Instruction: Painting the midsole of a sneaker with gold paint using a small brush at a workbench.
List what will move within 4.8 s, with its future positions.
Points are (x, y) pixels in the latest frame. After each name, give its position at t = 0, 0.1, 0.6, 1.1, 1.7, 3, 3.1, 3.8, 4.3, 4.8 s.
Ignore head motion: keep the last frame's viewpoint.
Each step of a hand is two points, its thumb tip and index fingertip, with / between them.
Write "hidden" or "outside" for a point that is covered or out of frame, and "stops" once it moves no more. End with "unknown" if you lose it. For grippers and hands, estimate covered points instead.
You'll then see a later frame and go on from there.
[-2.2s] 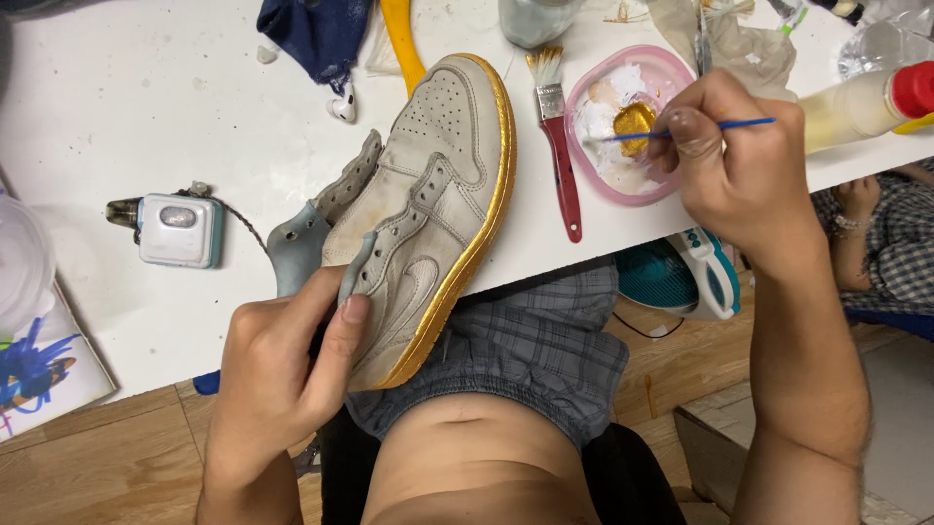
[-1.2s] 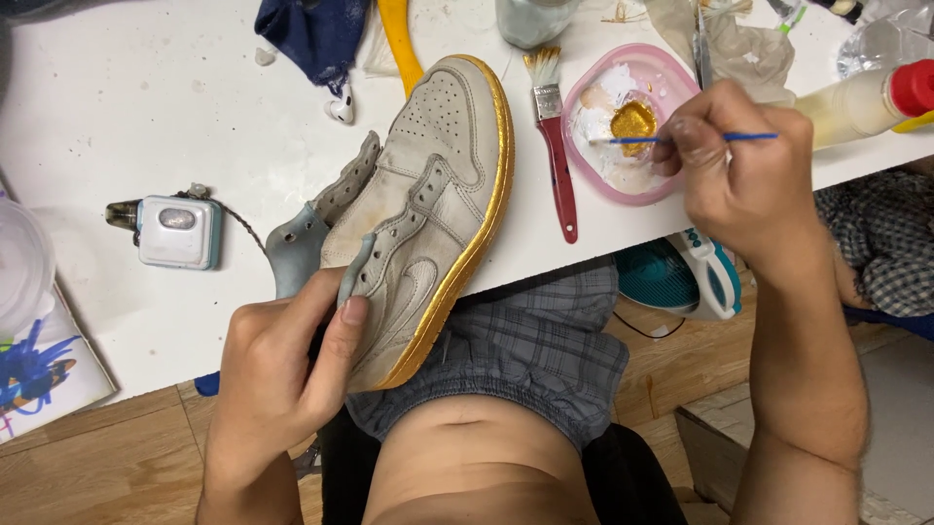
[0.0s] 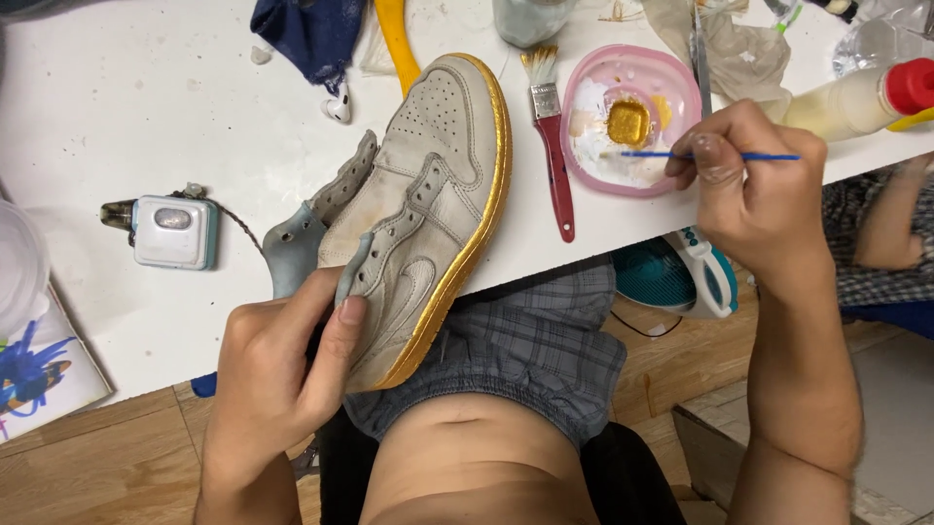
grey sneaker with gold sole: (419, 219) (419, 219) (417, 218) (418, 217) (418, 217) (419, 217) (419, 218) (410, 222) (390, 233) (383, 229)
thin blue paintbrush: (700, 155) (707, 161) (720, 158) (729, 160) (742, 158) (711, 160) (720, 162) (750, 156) (585, 332) (546, 295)
pink plastic paint palette: (630, 121) (631, 120) (629, 119) (629, 119) (629, 119) (630, 134) (630, 136) stops
left hand: (351, 304)/(357, 301) (350, 304)/(357, 300) (350, 303)/(357, 301) (350, 303)/(356, 304) (351, 304)/(352, 314) (351, 305)/(359, 301) (351, 305)/(358, 303) (353, 303)/(355, 312) (337, 299)/(328, 326) (329, 296)/(326, 318)
right hand: (701, 134)/(687, 156) (711, 130)/(694, 154) (717, 131)/(701, 155) (738, 127)/(715, 163) (756, 130)/(723, 155) (742, 128)/(702, 153) (750, 122)/(709, 152) (836, 118)/(770, 142) (622, 335)/(594, 330) (583, 293)/(563, 291)

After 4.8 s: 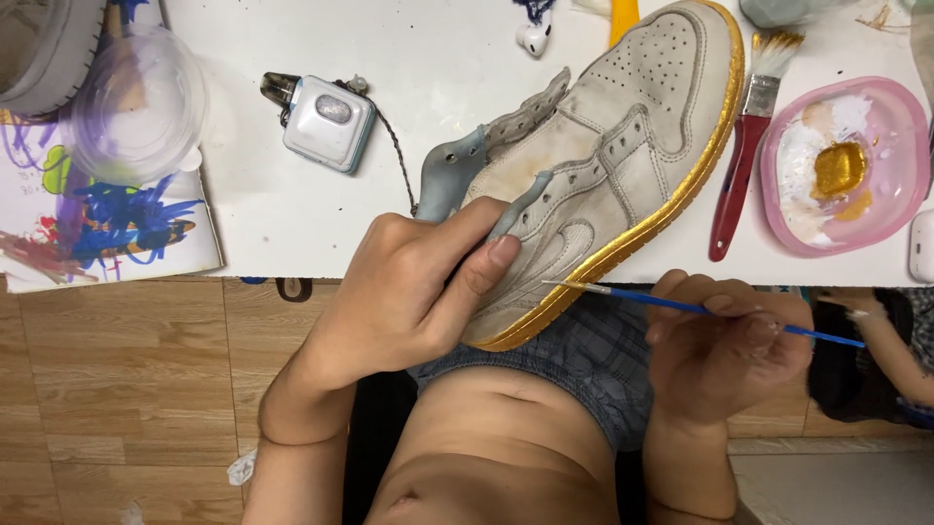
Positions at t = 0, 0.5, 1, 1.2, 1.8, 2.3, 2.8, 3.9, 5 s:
right hand: (762, 326)/(721, 314) (744, 316)/(708, 308) (753, 323)/(714, 310) (753, 322)/(714, 309) (754, 326)/(712, 310) (769, 319)/(727, 306) (758, 323)/(719, 309) (747, 333)/(709, 321) (759, 331)/(717, 319)

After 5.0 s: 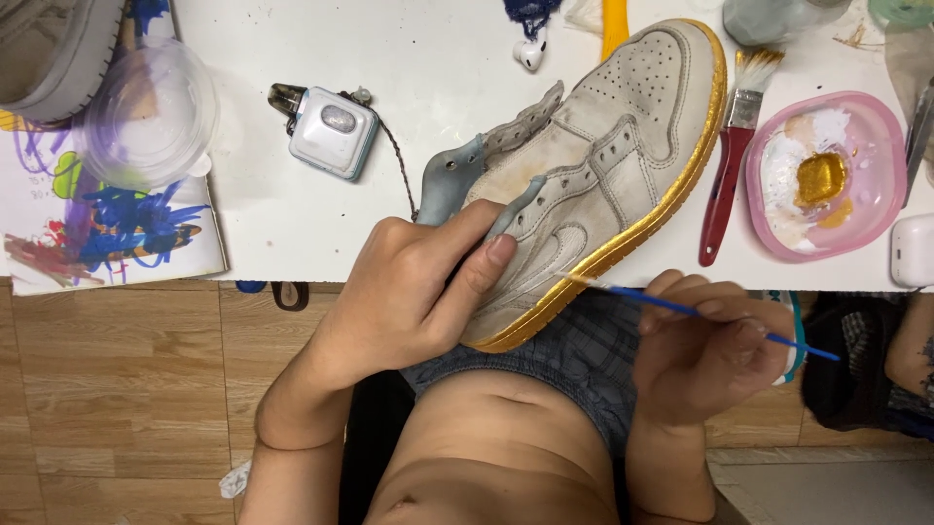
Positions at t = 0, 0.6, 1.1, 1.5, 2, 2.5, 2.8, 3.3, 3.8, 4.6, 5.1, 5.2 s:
thin blue paintbrush: (695, 312) (703, 317) (693, 317) (750, 318) (923, 293) (875, 278) (859, 275) (840, 266) (843, 267) (858, 282) (868, 270) (877, 269)
right hand: (748, 329)/(708, 319) (749, 334)/(708, 322) (739, 324)/(698, 316) (807, 338)/(768, 322) outside/(916, 285) (897, 279)/(866, 269) (880, 272)/(848, 263) (860, 255)/(829, 249) (868, 263)/(841, 254) (898, 276)/(859, 273) (911, 264)/(860, 267) (930, 265)/(862, 267)

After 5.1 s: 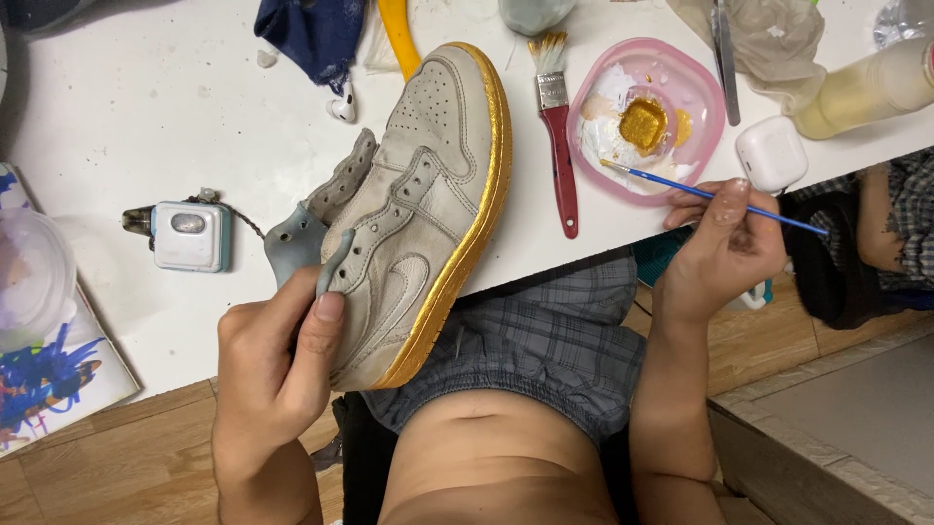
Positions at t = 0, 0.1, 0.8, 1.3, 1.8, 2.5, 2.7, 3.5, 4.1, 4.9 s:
grey sneaker with gold sole: (412, 219) (411, 219) (393, 229) stops
thin blue paintbrush: (714, 197) (719, 194) (536, 290) (532, 283) (541, 285) (558, 278) (539, 302) (547, 305) (547, 317) (570, 291)
right hand: (740, 181)/(710, 195) (753, 178)/(712, 194) (564, 266)/(547, 291) (547, 261)/(537, 286) (565, 269)/(553, 288) (579, 265)/(574, 284) (561, 289)/(552, 293) (560, 302)/(552, 304) (568, 309)/(556, 307) (593, 288)/(573, 291)

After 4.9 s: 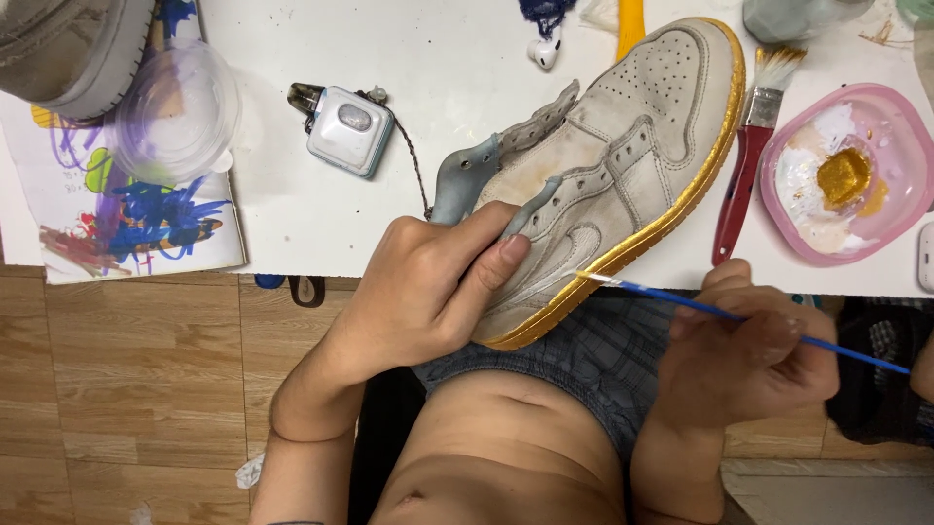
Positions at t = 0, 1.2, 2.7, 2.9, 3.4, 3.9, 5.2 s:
thin blue paintbrush: (737, 318) (693, 336) (689, 332) (694, 332) (700, 333) (718, 331) (828, 329)
right hand: (791, 326)/(725, 318) (742, 334)/(692, 329) (733, 346)/(694, 331) (734, 341)/(695, 330) (740, 346)/(703, 334) (761, 346)/(724, 331) (891, 349)/(853, 340)

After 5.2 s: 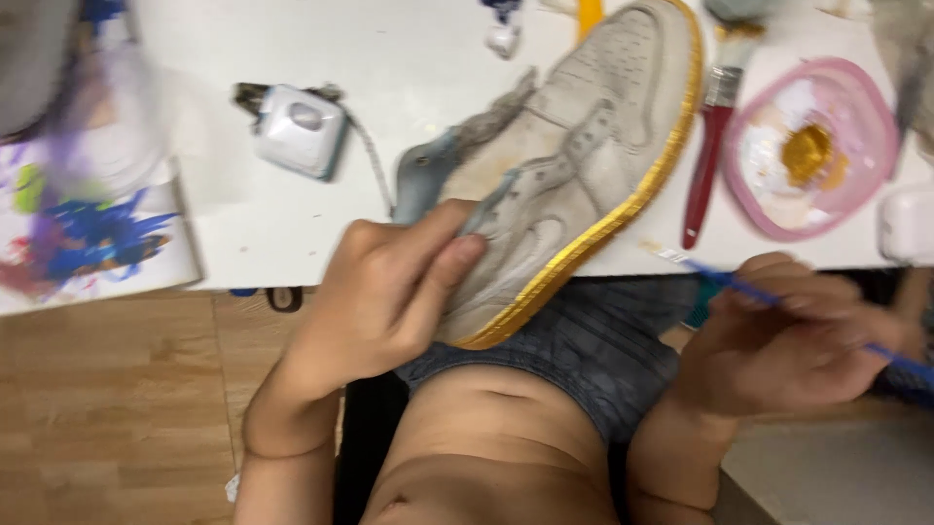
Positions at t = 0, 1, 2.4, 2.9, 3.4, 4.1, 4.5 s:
thin blue paintbrush: (795, 309) (905, 269) outside (923, 282) (911, 265) (703, 277) (699, 278)
left hand: (471, 244)/(469, 259) (462, 240)/(447, 271) (464, 241)/(461, 263) (465, 241)/(458, 265) (466, 242)/(461, 269) (475, 244)/(468, 263) (476, 245)/(468, 264)
right hand: (855, 325)/(820, 318) outside/(895, 253) outside/(928, 268) outside/(900, 264) outside/(914, 264) (761, 275)/(709, 277) (747, 282)/(702, 276)

